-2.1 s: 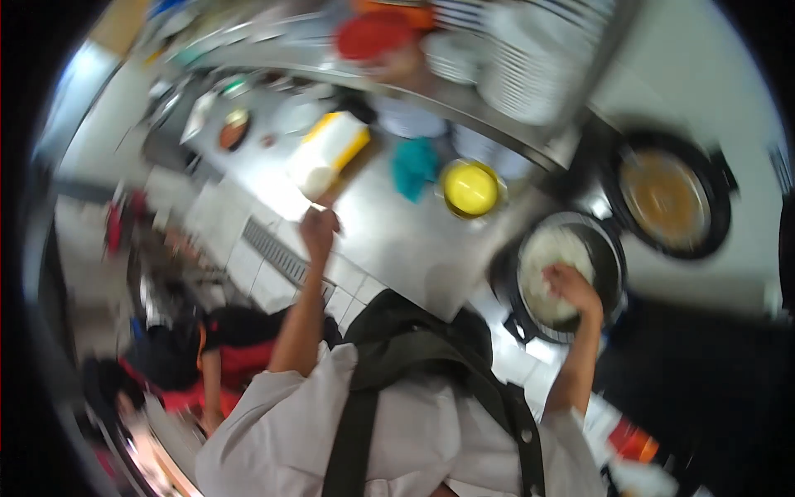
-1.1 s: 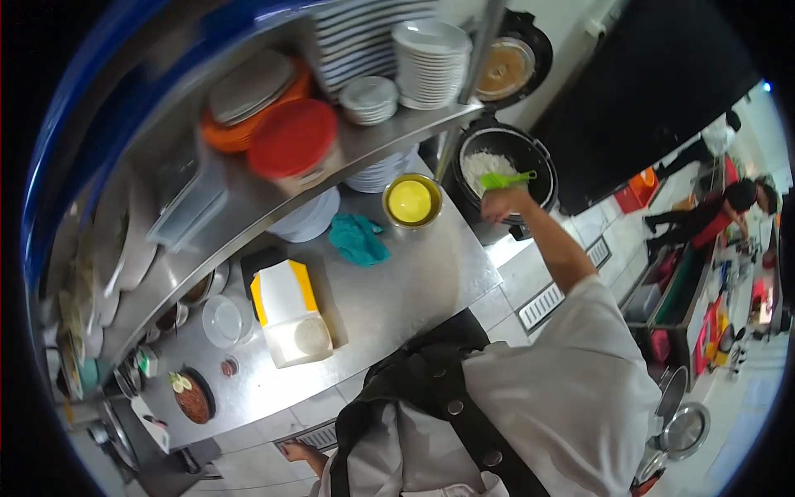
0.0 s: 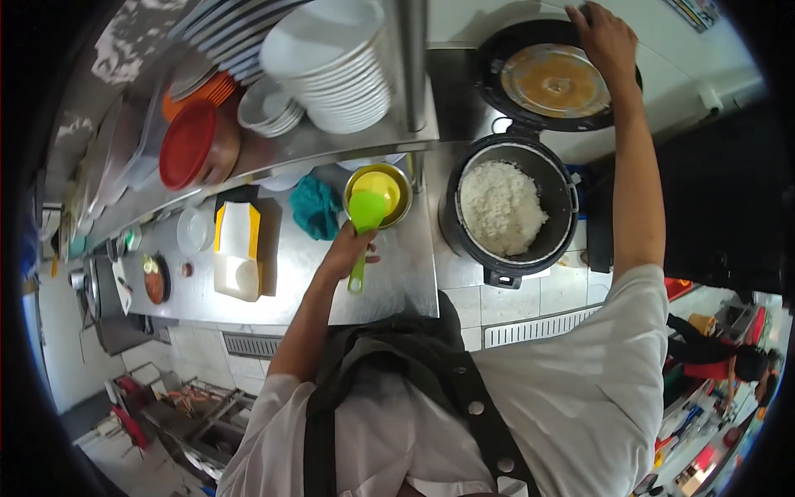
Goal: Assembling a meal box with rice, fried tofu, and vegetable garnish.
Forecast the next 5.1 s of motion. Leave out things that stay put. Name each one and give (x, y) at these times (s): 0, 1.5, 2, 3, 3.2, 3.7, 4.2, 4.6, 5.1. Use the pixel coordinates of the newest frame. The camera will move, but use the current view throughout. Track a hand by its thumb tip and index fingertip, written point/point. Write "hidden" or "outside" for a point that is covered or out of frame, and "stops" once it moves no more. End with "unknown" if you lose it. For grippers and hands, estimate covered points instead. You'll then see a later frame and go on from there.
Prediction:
green rice paddle: (364, 227) hidden hidden (291, 236) stops
rice cooker lid: (558, 77) hidden hidden (332, 251) stops
yellow and white meal box: (237, 251) (237, 251) (237, 251) (237, 251) (237, 251) (237, 251) (243, 248) (223, 262) (223, 262)
pale cabbage leaf: hidden hidden (81, 181) (221, 288) (236, 285) (237, 276) (250, 270) (240, 279) (227, 291)
left hand: (373, 233)/(368, 228) (153, 314)/(149, 310) (90, 277)/(85, 274) (206, 287)/(202, 272) (230, 276)/(233, 267) (231, 270)/(234, 261) (246, 270)/(247, 262) (150, 289)/(150, 278) (75, 219)/(72, 204)
right hand: (571, 13)/(581, 12) (97, 193)/(94, 179) (76, 179)/(74, 169) (230, 282)/(235, 268) (242, 277)/(247, 267) (250, 280)/(242, 274) (250, 292)/(242, 279) (130, 322)/(127, 311) (72, 205)/(72, 193)

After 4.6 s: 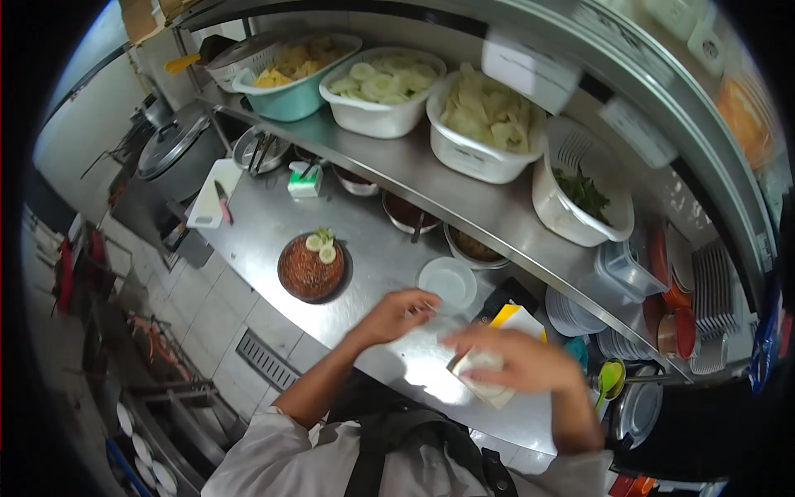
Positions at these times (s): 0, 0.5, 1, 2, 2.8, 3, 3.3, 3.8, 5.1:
cucumber slices: hidden (443, 80) (506, 388) hidden hidden hidden hidden hidden hidden
green herb sprig: hidden hidden hidden hidden hidden hidden hidden (593, 182) (508, 377)
left hand: (430, 314)/(435, 300) (396, 88)/(405, 67) (387, 105)/(393, 85) (496, 373)/(504, 373) (405, 351)/(411, 342) (384, 325)/(385, 319) (399, 310)/(400, 303) (398, 334)/(404, 324) (480, 378)/(492, 368)
right hand: (467, 369)/(449, 340) (424, 77)/(433, 66) (496, 388)/(502, 380) (501, 386)/(507, 380) (634, 262)/(628, 250) (651, 250)/(649, 240) (667, 219)/(665, 205) (598, 186)/(600, 173) (519, 378)/(520, 377)

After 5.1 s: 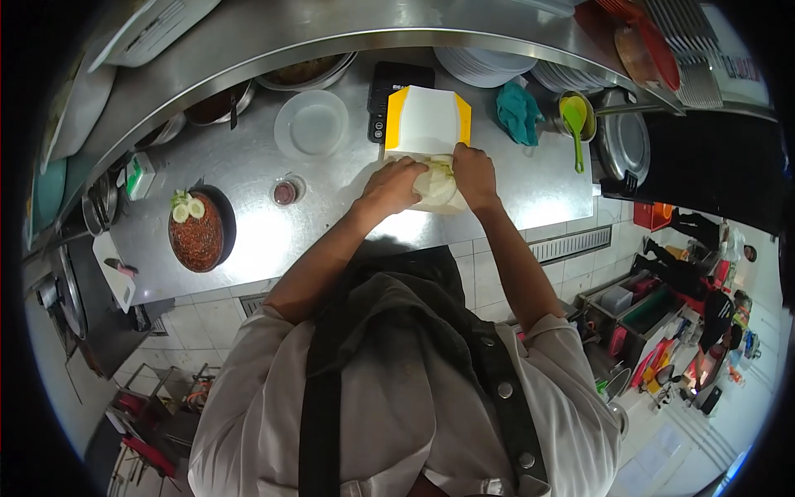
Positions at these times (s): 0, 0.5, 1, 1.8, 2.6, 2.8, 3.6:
green herb sprig: (446, 165) (454, 168) (461, 165) hidden (460, 180) (460, 180) hidden
left hand: (415, 189)/(419, 169) (442, 185)/(445, 172) (437, 168)/(447, 163) (421, 164)/(434, 156) (304, 291)/(305, 285) (263, 294)/(263, 289) (217, 325)/(219, 319)
right hand: (459, 158)/(459, 156) (471, 178)/(464, 160) (453, 184)/(453, 169) (456, 184)/(457, 170) (322, 229)/(308, 223) (250, 209)/(244, 200) (177, 234)/(168, 224)

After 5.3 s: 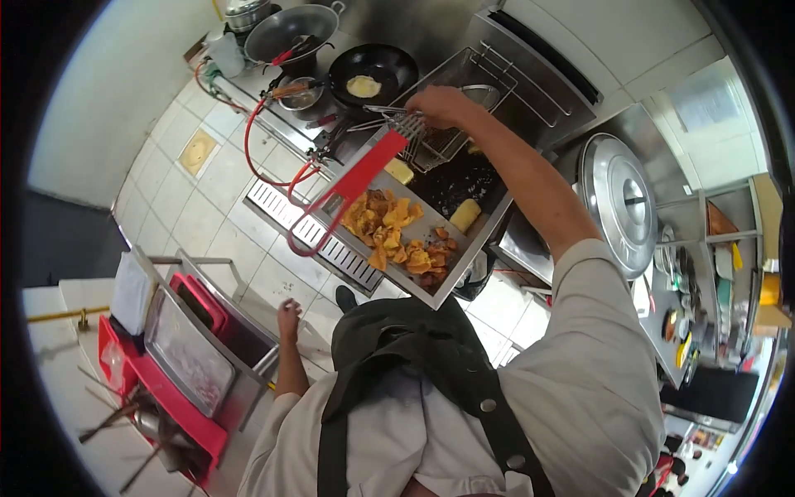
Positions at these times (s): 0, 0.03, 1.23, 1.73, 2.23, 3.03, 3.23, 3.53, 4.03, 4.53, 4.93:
metal mesh skimmer: (477, 98) (479, 98) (559, 101) (486, 167) (474, 199) (433, 166) (430, 166) (438, 171) (492, 160) (495, 145) (495, 139)
large tofu block: (465, 215) (465, 215) (465, 215) (465, 215) (471, 214) (474, 199) stops
small tofu piece: hidden hidden (479, 136) (479, 136) (479, 136) (479, 136) (479, 136) (479, 136) (479, 136) (487, 144) (429, 176)
curved eggplant slice: hidden hidden (511, 160) (511, 160) (511, 160) (511, 160) (511, 160) (511, 160) (511, 160) (498, 170) (502, 178)
left hand: (304, 306)/(303, 303) (293, 299)/(292, 296) (330, 314)/(328, 312) (317, 311)/(316, 309) (323, 328)/(322, 326) (325, 311)/(323, 308) (322, 319)/(320, 317) (320, 320)/(318, 319) (322, 309)/(319, 307) (321, 316)/(318, 314) (324, 326)/(322, 324)
right hand: (425, 116)/(419, 107) (425, 114)/(420, 106) (598, 203)/(583, 186) (535, 222)/(530, 198) (533, 181)/(519, 180) (469, 211)/(466, 203) (472, 213)/(469, 204) (493, 222)/(483, 210) (519, 226)/(516, 218) (514, 181)/(515, 176) (525, 191)/(523, 186)

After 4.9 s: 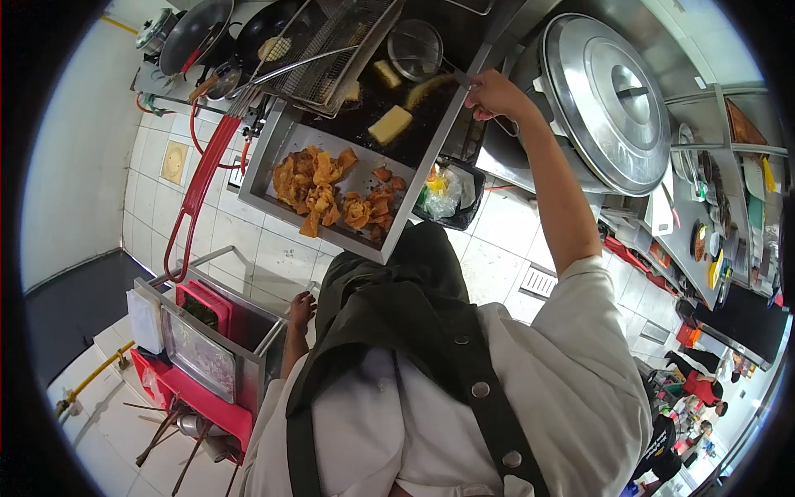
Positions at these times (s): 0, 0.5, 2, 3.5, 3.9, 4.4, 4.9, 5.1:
metal mesh skimmer: (415, 50) (449, 54) (432, 48) (395, 107) (383, 114) (391, 119) (409, 94) (416, 84)
large tofu block: (390, 124) (390, 124) (390, 124) (367, 141) (356, 128) stops
curved eggplant slice: (427, 88) (427, 88) (427, 88) (427, 88) (427, 88) (396, 143) (408, 145) (408, 145)
left hand: (310, 293)/(310, 291) (302, 273)/(301, 268) (296, 281)/(297, 277) (311, 290)/(312, 287) (316, 294)/(318, 291) (322, 293)/(323, 291) (311, 284)/(312, 282) (309, 285)/(310, 283)
right hand: (472, 100)/(471, 94) (501, 81)/(504, 84) (487, 71)/(483, 68) (456, 38)/(443, 44) (437, 67)/(427, 70) (450, 49)/(445, 54) (503, 68)/(490, 67) (524, 74)/(504, 68)

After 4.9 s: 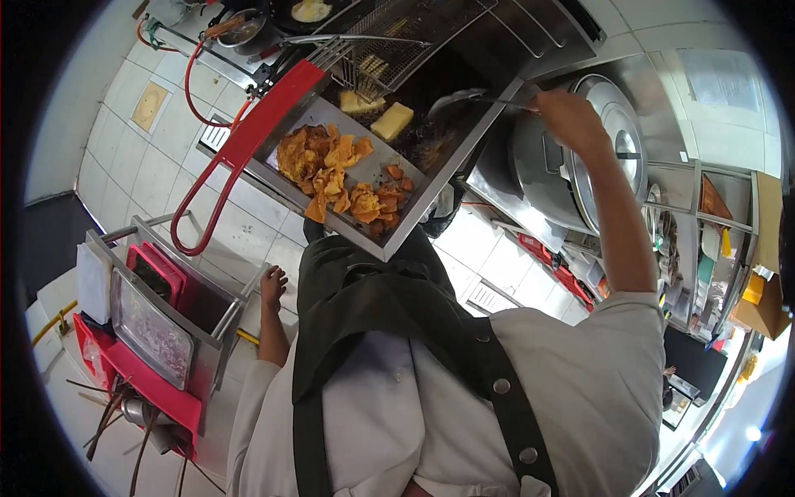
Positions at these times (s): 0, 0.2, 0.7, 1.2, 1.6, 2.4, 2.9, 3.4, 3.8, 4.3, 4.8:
metal mesh skimmer: (455, 106) (466, 99) (451, 107) (431, 132) (430, 102) (433, 68) (451, 71) (464, 77) (469, 91) (458, 98) (465, 97)
large tofu block: (391, 122) (391, 122) (391, 122) (391, 122) (384, 113) (444, 129) stops
curved eggplant slice: (432, 152) (432, 152) (422, 144) (417, 124) (416, 102) (472, 111) (472, 111) (472, 111) (470, 121) (410, 126) (393, 124)
left hand: (279, 267)/(278, 265) (276, 268)/(276, 266) (283, 260)/(282, 257) (288, 281)/(288, 280) (283, 267)/(282, 264) (276, 273)/(275, 270) (281, 272)/(281, 270) (283, 269)/(283, 267) (281, 276)/(281, 273) (286, 270)/(287, 267) (285, 266)/(285, 263)
right hand: (549, 115)/(535, 108) (564, 125)/(546, 113) (533, 100)/(531, 99) (501, 162)/(499, 156) (509, 152)/(503, 139) (497, 107)/(501, 106) (530, 127)/(521, 116) (523, 118)/(519, 107) (552, 86)/(533, 76) (525, 74)/(523, 73) (539, 92)/(540, 92)

